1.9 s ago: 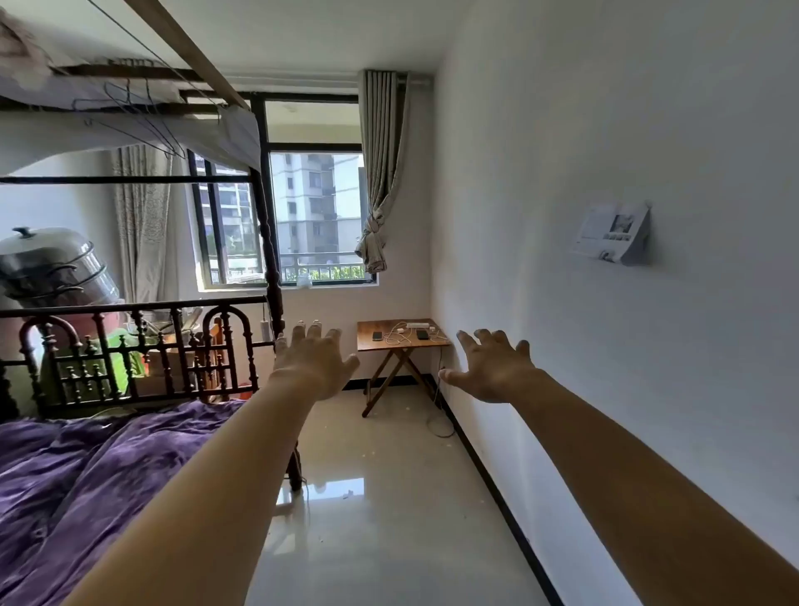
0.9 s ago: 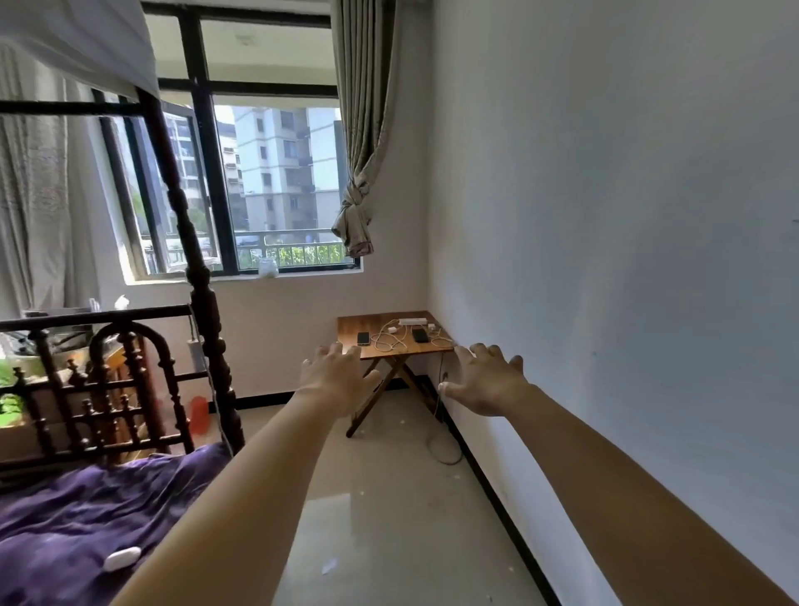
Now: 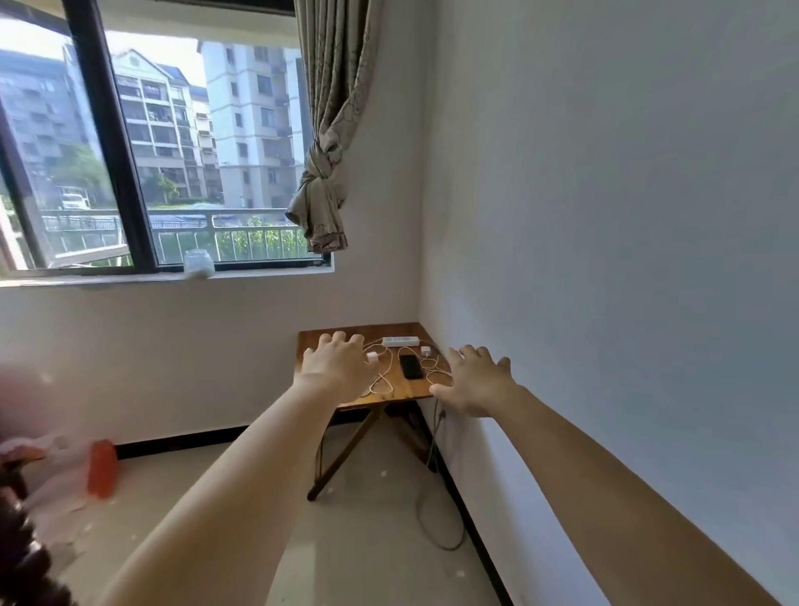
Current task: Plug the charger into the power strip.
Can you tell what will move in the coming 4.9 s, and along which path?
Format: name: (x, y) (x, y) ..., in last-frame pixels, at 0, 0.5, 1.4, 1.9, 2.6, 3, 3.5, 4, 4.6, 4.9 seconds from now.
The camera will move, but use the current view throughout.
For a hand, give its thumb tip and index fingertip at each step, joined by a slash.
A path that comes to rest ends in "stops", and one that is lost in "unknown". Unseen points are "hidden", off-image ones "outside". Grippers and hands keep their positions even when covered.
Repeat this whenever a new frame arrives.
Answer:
white charger adapter: (426, 351) (426, 351) (426, 351) (426, 351) (416, 341) (411, 336) (406, 334) stops
left hand: (376, 357)/(359, 341) (377, 302)/(371, 292) (397, 304)/(395, 303) (394, 332)/(393, 329) (397, 346)/(397, 338) (401, 347)/(401, 338) (402, 346)/(401, 339) (401, 347)/(401, 339) (399, 347)/(402, 340) (402, 341)/(400, 330)
right hand: (434, 382)/(447, 344) (415, 310)/(428, 294) (416, 309)/(423, 303) (413, 337)/(420, 336) (411, 341)/(416, 339) (407, 333)/(411, 335) (403, 331)/(408, 333) (401, 334)/(405, 332) (401, 329)/(408, 332) (413, 329)/(421, 333)

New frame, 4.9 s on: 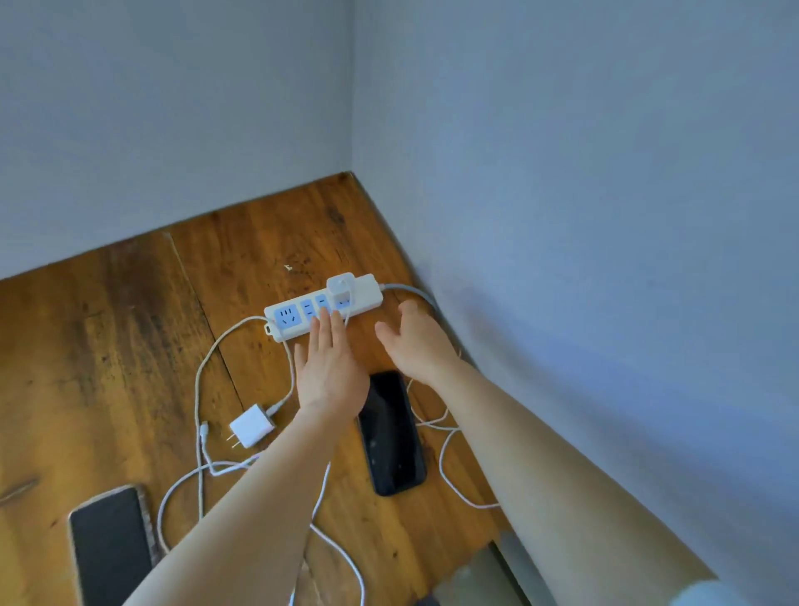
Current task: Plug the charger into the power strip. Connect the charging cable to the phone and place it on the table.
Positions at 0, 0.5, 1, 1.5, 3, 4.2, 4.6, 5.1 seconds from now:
black smartphone: (391, 432) (391, 432) (385, 415) (376, 416) (388, 472) (385, 470) (392, 450) (405, 447)
thin white charging cable: (443, 431) (443, 431) (443, 431) (437, 421) (464, 476) (499, 534) outside outside
left hand: (344, 359)/(326, 306) (415, 476)/(393, 425) (427, 444)/(374, 405) (420, 463)/(350, 405) (394, 469)/(396, 481) (391, 501)/(383, 497) (403, 497)/(393, 482) (418, 495)/(403, 485)
right hand: (379, 318)/(399, 305) (472, 469)/(483, 444) (483, 439)/(484, 420) (449, 414)/(450, 408) (438, 535)/(448, 528) (508, 470)/(494, 502) (512, 553)/(510, 605) (515, 530)/(521, 591)

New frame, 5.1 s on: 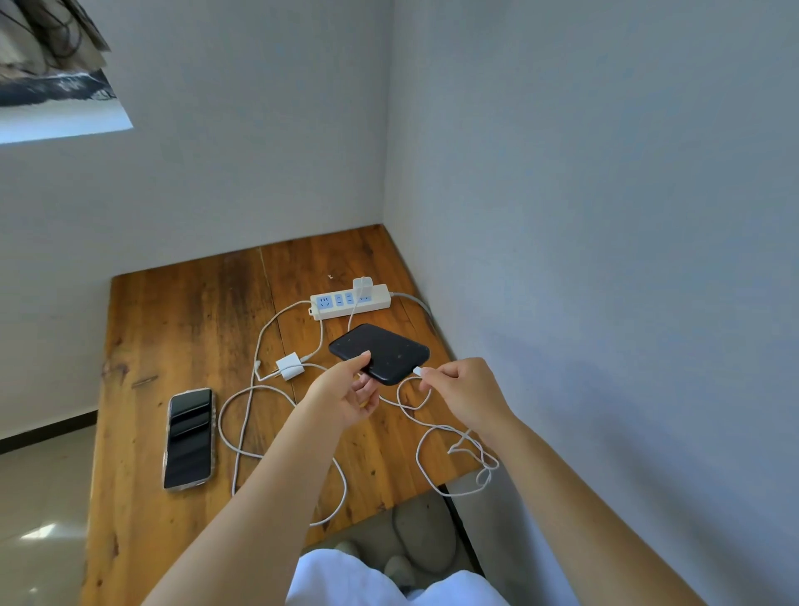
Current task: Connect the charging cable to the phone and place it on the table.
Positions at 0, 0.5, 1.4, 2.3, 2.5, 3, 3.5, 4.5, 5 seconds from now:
black smartphone: (380, 354) (386, 349) (396, 343) (395, 349) (395, 351) (396, 353) (397, 351) (385, 367) (392, 380)
thin white charging cable: (439, 430) (440, 429) (448, 432) (446, 436) (446, 436) (447, 437) (447, 435) (434, 411) (430, 424)
left hand: (378, 358)/(374, 366) (383, 354)/(375, 360) (386, 349)/(386, 351) (382, 350)/(382, 355) (382, 353)/(381, 357) (382, 357)/(381, 360) (383, 356)/(380, 357) (374, 364)/(368, 367) (384, 383)/(374, 383)
right hand: (422, 364)/(420, 391) (426, 368)/(430, 397) (434, 384)/(428, 393) (433, 395)/(427, 405) (432, 397)/(426, 408) (433, 401)/(427, 412) (433, 401)/(428, 409) (459, 363)/(458, 370) (433, 372)/(427, 364)

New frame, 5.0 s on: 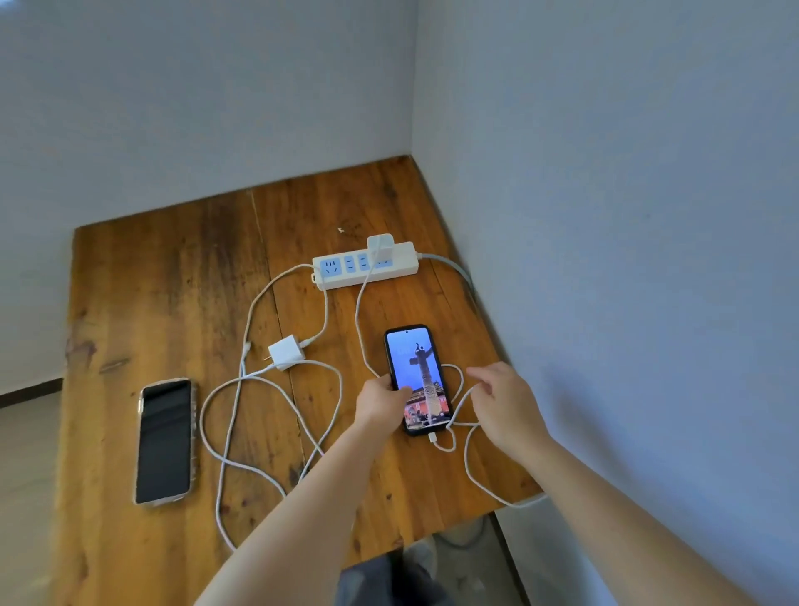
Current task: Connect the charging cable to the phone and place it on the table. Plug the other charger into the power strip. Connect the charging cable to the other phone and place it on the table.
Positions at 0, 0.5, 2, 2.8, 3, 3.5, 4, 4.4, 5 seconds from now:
smartphone in clear case: (165, 441) (165, 441) (165, 441) (165, 441) (165, 441) (165, 441) (179, 419) (180, 430) (181, 427)
white charger adapter: (286, 352) (286, 352) (334, 245) (318, 250) (319, 257) (324, 257) stops
thin white charging cable: (464, 422) (368, 357) stops
long white charging cable: (260, 422) (260, 422) (260, 422) (260, 422) (260, 422) (260, 422) (244, 443) (240, 473) (171, 585)
left hand: (408, 383)/(395, 378) (238, 344)/(246, 333) (322, 304)/(331, 298) (326, 309)/(331, 304) (327, 312)/(332, 302) (284, 316)/(293, 297) (170, 434)/(137, 426) (185, 452)/(128, 469) (165, 454)/(161, 462)
right hand: (475, 378)/(467, 363) (319, 330)/(313, 330) (329, 239)/(346, 250) (307, 253)/(319, 248) (308, 257)/(324, 249) (275, 256)/(283, 243) (256, 367)/(265, 368) (289, 391)/(286, 395) (269, 423)/(274, 444)

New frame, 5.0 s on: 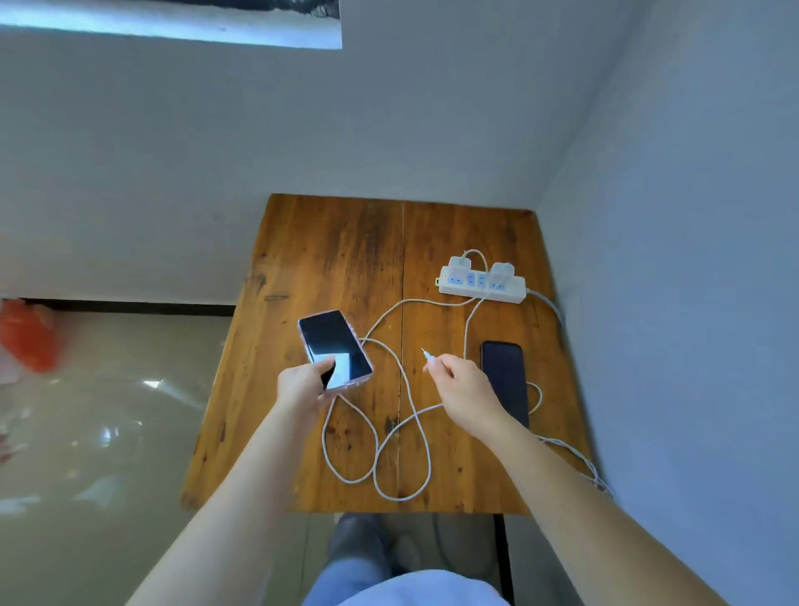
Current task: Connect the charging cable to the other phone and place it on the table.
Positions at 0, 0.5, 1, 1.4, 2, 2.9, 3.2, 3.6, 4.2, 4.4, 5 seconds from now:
smartphone in clear case: (335, 351) (377, 306) (371, 289) (374, 293) (377, 299) (380, 294) stops
long white charging cable: (387, 419) (392, 438) (388, 428) (390, 424) stops
left hand: (335, 362)/(325, 368) (381, 316)/(368, 320) (369, 296)/(354, 301) (377, 300)/(360, 302) (380, 308)/(369, 308) (370, 309)/(370, 310) stops
right hand: (430, 357)/(423, 376) (415, 338)/(417, 369) (399, 313)/(397, 316) (400, 313)/(401, 327) (402, 324)/(398, 342) (396, 340)/(392, 348) stops

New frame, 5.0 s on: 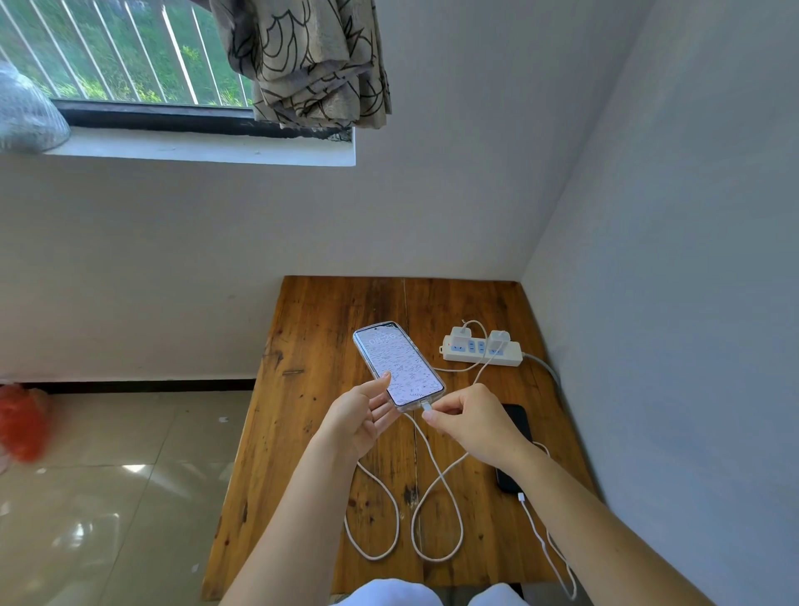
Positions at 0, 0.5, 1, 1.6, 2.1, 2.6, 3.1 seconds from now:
smartphone in clear case: (399, 365) (398, 365) (398, 362) (398, 367) (387, 361) (368, 342) (388, 407)
long white charging cable: (418, 491) (418, 492) (418, 492) (417, 491) (418, 486) (416, 419) (420, 434)
left hand: (397, 381)/(395, 382) (395, 381)/(393, 383) (393, 381)/(396, 381) (391, 393)/(399, 386) (377, 386)/(386, 378) (349, 355)/(358, 351) (373, 414)/(373, 414)
right hand: (422, 410)/(418, 415) (421, 412)/(417, 417) (423, 416)/(419, 416) (424, 418)/(420, 420) (432, 448)/(433, 447) (487, 383)/(483, 390) (456, 442)/(449, 416)

